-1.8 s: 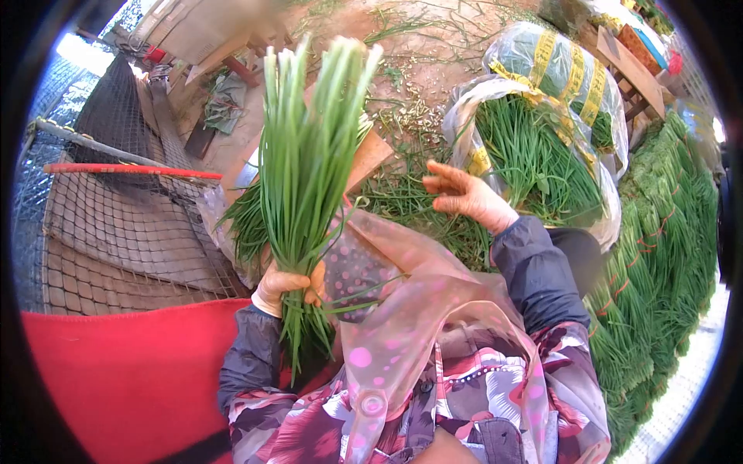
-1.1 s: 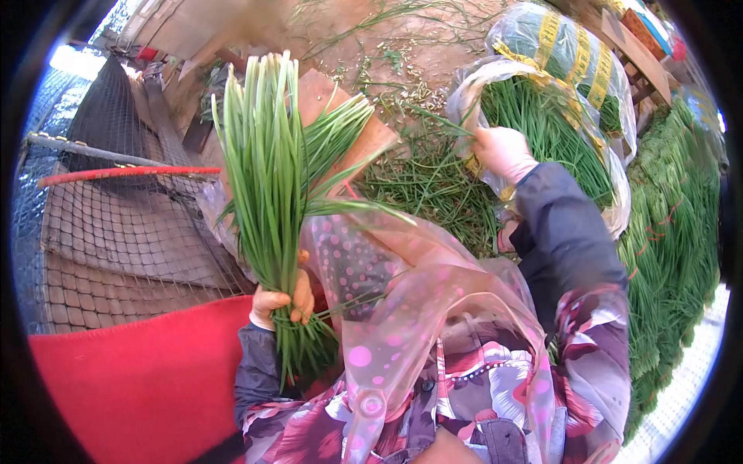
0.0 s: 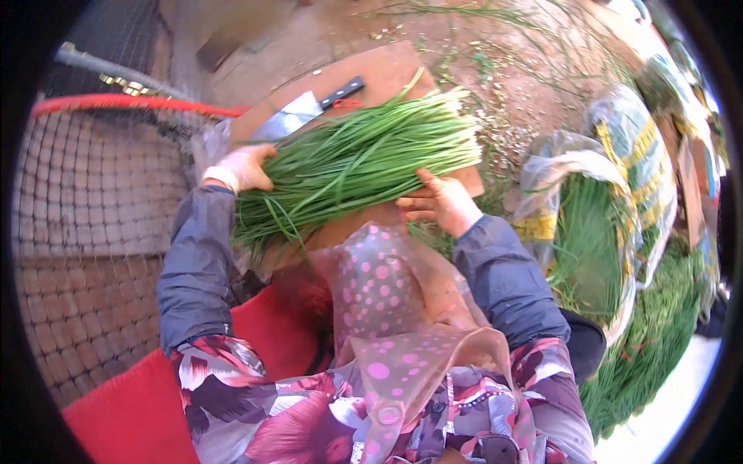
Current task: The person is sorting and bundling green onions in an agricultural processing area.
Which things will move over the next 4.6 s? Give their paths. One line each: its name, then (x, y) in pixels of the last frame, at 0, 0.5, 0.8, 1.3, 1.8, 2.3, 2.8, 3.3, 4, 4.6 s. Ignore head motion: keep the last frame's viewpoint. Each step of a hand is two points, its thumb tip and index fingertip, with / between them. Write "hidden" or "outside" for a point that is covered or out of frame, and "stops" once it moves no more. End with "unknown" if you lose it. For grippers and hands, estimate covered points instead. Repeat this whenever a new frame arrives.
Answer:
bunch of green onions: (358, 165) (348, 179) (348, 179) hidden hidden hidden hidden hidden hidden hidden
bunch of green onions: hidden hidden hidden hidden hidden (621, 242) (614, 253) (585, 243) (578, 247) (615, 241)
open clear plastic sack with yellow tape: (580, 226) (580, 226) (580, 226) (580, 226) (580, 226) (580, 226) (580, 226) (580, 226) (578, 245) (585, 247)
left hand: (253, 176)/(260, 148) (261, 168)/(259, 163) (293, 163)/(284, 164) (154, 212)/(159, 203) (528, 306)/(544, 292) (514, 289)/(520, 273) (512, 286)/(516, 271) (547, 279)/(530, 270) (562, 282)/(552, 275) (556, 278)/(548, 264)
right hand: (431, 166)/(417, 185) (427, 201)/(437, 214) (417, 197)/(425, 205) (425, 214)/(426, 210) (562, 267)/(583, 284) (625, 293)/(634, 285) (627, 305)/(633, 298) (570, 301)/(587, 290) (568, 303)/(581, 294) (618, 295)/(624, 284)

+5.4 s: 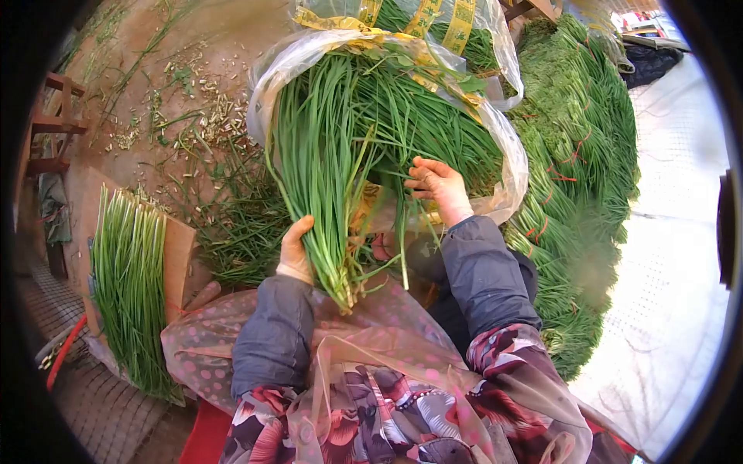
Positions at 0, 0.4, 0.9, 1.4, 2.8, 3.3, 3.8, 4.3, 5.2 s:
bunch of green onions: (319, 180) (304, 200) (315, 202) (341, 217) (225, 266) (290, 418) (308, 422) (266, 368) (229, 412)
left hand: (305, 221)/(336, 204) (285, 256)/(324, 228) (314, 240)/(338, 231) (343, 277)/(373, 262) (298, 269)/(272, 242) (305, 389)/(324, 367) (331, 445)/(331, 417) (317, 404)/(259, 364) (269, 453)/(245, 430)
right hand: (424, 164)/(424, 157) (422, 130)/(427, 128) (396, 244)/(416, 256) (361, 322)/(366, 304) (263, 297)/(249, 245) (323, 450)/(294, 462) (351, 419)/(246, 369) (262, 387)/(241, 362) (306, 335)/(282, 273)

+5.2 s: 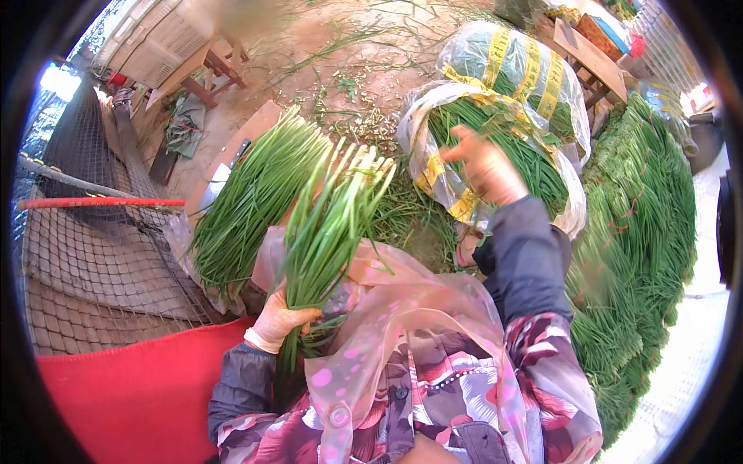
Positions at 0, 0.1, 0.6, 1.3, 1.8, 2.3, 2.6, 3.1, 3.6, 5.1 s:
bunch of green onions: (323, 249) (336, 243) (334, 258) (338, 253) (329, 270) (301, 249) (316, 246) (316, 248) (328, 251) (321, 263)
left hand: (320, 311)/(318, 280) (323, 309)/(319, 275) (307, 312)/(304, 276) (297, 295)/(303, 257) (289, 301)/(296, 259) (297, 313)/(293, 276) (311, 312)/(311, 283) (318, 314)/(317, 286) (318, 320)/(318, 285) (313, 323)/(315, 291)
right hand: (435, 175)/(431, 151) (383, 206)/(385, 176) (455, 151)/(449, 145) (397, 214)/(404, 196) (397, 228)/(400, 217) (459, 201)/(461, 195) (388, 198)/(387, 169) (387, 185)/(389, 178) (387, 185)/(386, 190) (360, 221)/(358, 211)

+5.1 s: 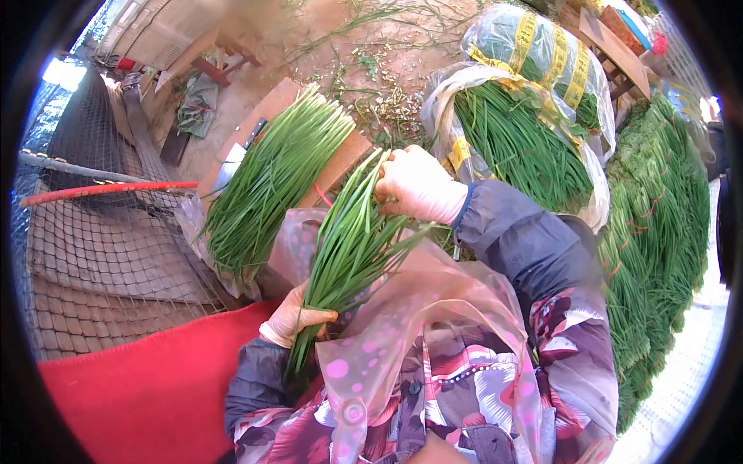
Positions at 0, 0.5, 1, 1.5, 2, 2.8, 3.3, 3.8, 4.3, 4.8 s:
bunch of green onions: (346, 253) (335, 266) (332, 253) (341, 262) (328, 271) (318, 245) (366, 230) (341, 248) (384, 248) (431, 181)
left hand: (337, 316)/(338, 281) (312, 329)/(325, 304) (318, 321)/(327, 295) (325, 331)/(335, 300) (312, 334)/(317, 299) (309, 312)/(316, 288) (352, 302)/(356, 277) (332, 314)/(338, 284) (364, 313)/(361, 257) (298, 263)/(294, 217)
right hand: (389, 208)/(387, 197) (498, 168)/(498, 164) (399, 194)/(395, 154) (404, 216)/(398, 201) (435, 188)/(436, 171) (469, 227)/(466, 201) (440, 205)/(413, 178) (524, 142)/(515, 140) (458, 164)/(390, 141) (531, 34)/(492, 8)

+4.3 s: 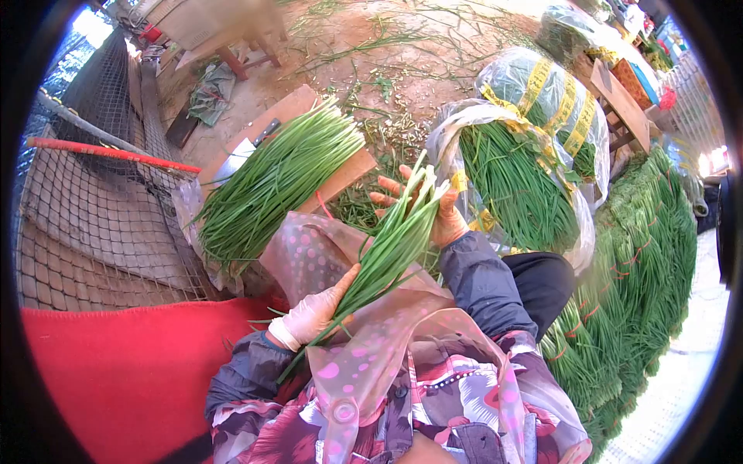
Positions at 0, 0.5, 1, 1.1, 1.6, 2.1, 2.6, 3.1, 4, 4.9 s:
bunch of green onions: (381, 261) (438, 204) (485, 154) (448, 119) (230, 168) (282, 156) hidden hidden hidden hidden
open clear plastic sack with yellow tape: (513, 186) (513, 186) (513, 186) (513, 186) (513, 186) (513, 186) (513, 186) (480, 169) (495, 178) (480, 159)
left hand: (350, 320)/(357, 266) (298, 262)/(303, 218) (373, 202)/(316, 111) (437, 203)/(336, 77) (270, 153)/(274, 111) (305, 164)/(288, 124) (416, 138)/(428, 126) (443, 123)/(448, 106) (437, 143)/(424, 137) (425, 141)/(425, 134)
right hand: (461, 194)/(401, 164) (545, 91)/(516, 62) (473, 50)/(473, 31) outside (320, 81)/(318, 87) (328, 117)/(347, 101) (501, 148)/(494, 142) (477, 106)/(478, 101) (447, 144)/(457, 129) (442, 159)/(460, 140)

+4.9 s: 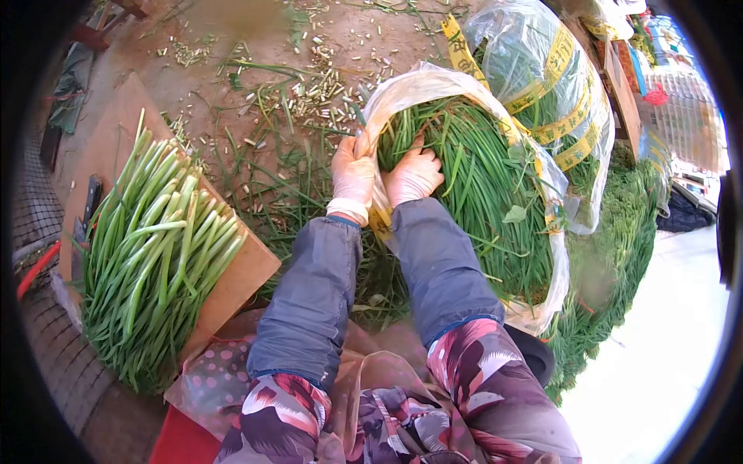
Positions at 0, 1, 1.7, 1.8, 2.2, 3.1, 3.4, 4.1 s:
bunch of green onions: (406, 145) (492, 223) (653, 427) hidden (450, 446) (446, 445) outside outside
open clear plastic sack with yellow tape: (464, 191) (528, 232) (504, 237) (509, 247) stops
left hand: (369, 151)/(370, 137) (504, 257)/(505, 183) (477, 347)/(475, 334) (495, 446)/(517, 402) outside/(495, 414) (363, 430)/(367, 409) outside outside
right hand: (395, 170)/(430, 139) (500, 281)/(559, 199) unknown

